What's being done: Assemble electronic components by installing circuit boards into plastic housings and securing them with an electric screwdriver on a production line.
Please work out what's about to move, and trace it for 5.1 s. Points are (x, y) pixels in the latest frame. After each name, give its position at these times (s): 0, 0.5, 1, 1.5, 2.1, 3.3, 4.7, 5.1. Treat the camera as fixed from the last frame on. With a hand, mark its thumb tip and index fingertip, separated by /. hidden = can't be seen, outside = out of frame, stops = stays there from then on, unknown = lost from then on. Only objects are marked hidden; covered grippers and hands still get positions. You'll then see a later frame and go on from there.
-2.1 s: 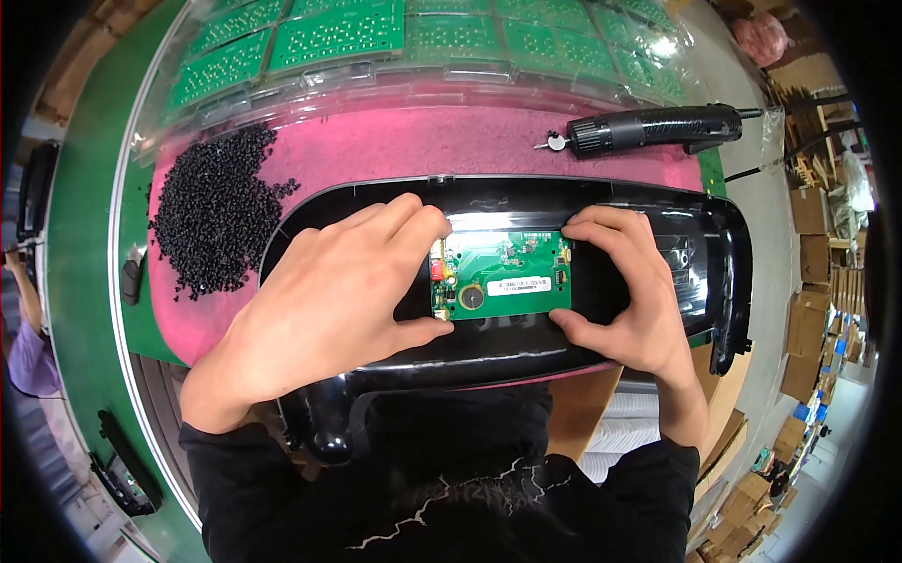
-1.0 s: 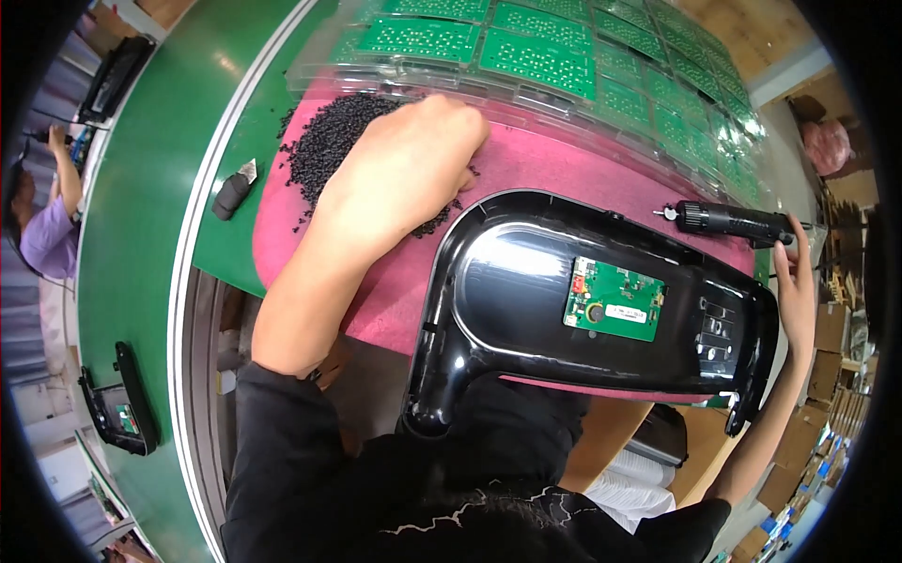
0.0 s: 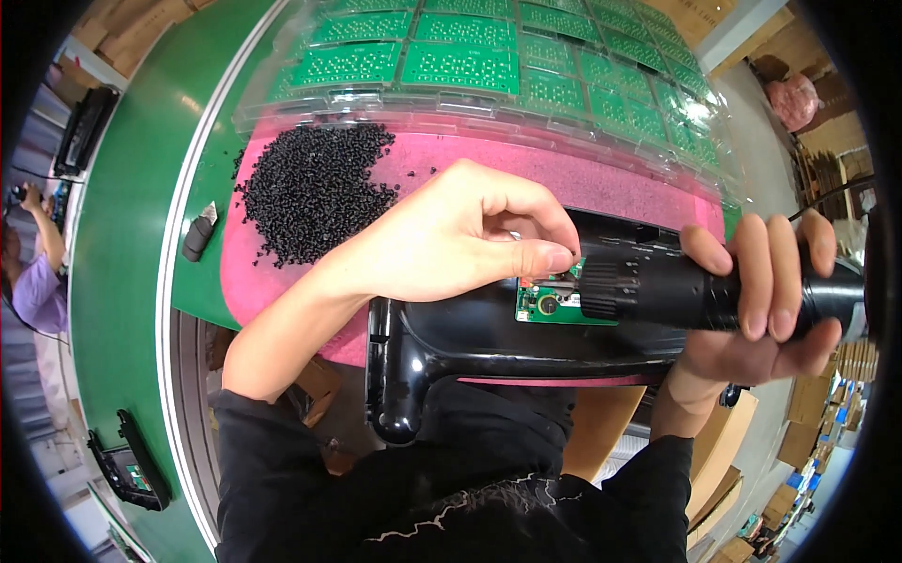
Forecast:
black electric screwdriver: (705, 293) (710, 324) (703, 323) (709, 330) (730, 296) (744, 305) (699, 275) (703, 237)
left hand: (560, 266)/(568, 251) (554, 281)/(558, 267) (548, 281)/(552, 264) (558, 291)/(569, 270) (541, 306)/(541, 283) (544, 304)/(539, 285) (549, 224)/(543, 213) (544, 237)/(542, 219)
right hand: (829, 342)/(821, 261) (797, 435)/(821, 344) (791, 430)/(813, 337) (799, 426)/(817, 346) (791, 310)/(788, 251) (804, 356)/(794, 291) (747, 277)/(702, 213) (679, 267)/(638, 196)

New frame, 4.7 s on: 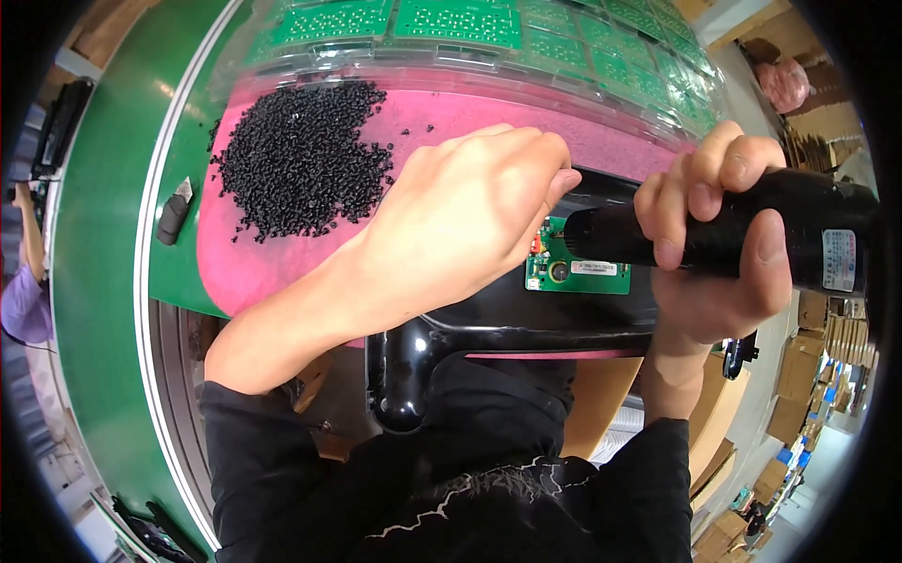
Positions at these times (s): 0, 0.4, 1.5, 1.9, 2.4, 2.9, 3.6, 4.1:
black electric screwdriver: (712, 235) (715, 201) (735, 279) (708, 287) (703, 304) (705, 304) (731, 295) (738, 325)
left hand: (555, 181)/(548, 169) (548, 195)/(546, 177) (555, 242)/(562, 225) (534, 220)/(552, 209) (512, 253)/(552, 232) (516, 260)/(552, 240) (577, 275)/(591, 250) (569, 260)/(576, 242)
right hand: (779, 228)/(726, 165) (722, 212)/(663, 142) (838, 288)/(804, 228) (812, 299)/(761, 230) (740, 394)/(706, 265) (741, 397)/(693, 262) (849, 314)/(822, 260) (838, 403)/(833, 329)

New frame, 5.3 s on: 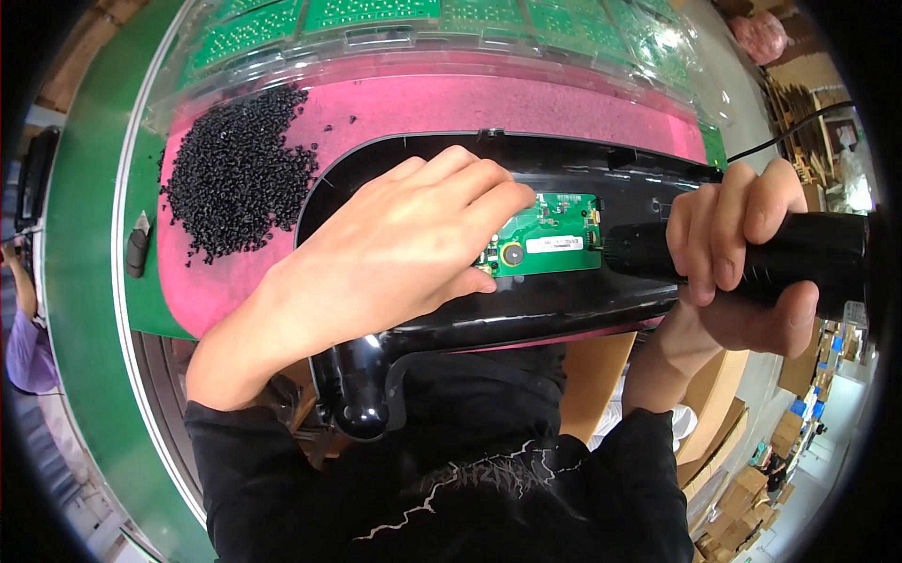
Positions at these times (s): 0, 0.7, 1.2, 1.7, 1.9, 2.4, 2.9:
green circuit board with white label: (541, 235) (541, 235) (534, 229) (527, 258) (545, 250) (506, 239) (515, 301)
black plastic housing: (530, 287) (530, 287) (555, 238) (586, 251) (584, 251) (553, 232) (593, 266)
black electric screwdriver: (740, 253) (708, 145) (728, 99) stops
left hand: (474, 281)/(522, 201) (497, 256)/(510, 199) (433, 168)/(444, 120) (419, 191)/(409, 165) (442, 183)/(422, 168) (436, 174)/(425, 149) (303, 281)/(309, 252)
right hand: (812, 311)/(757, 209) (779, 147)/(746, 131) unknown

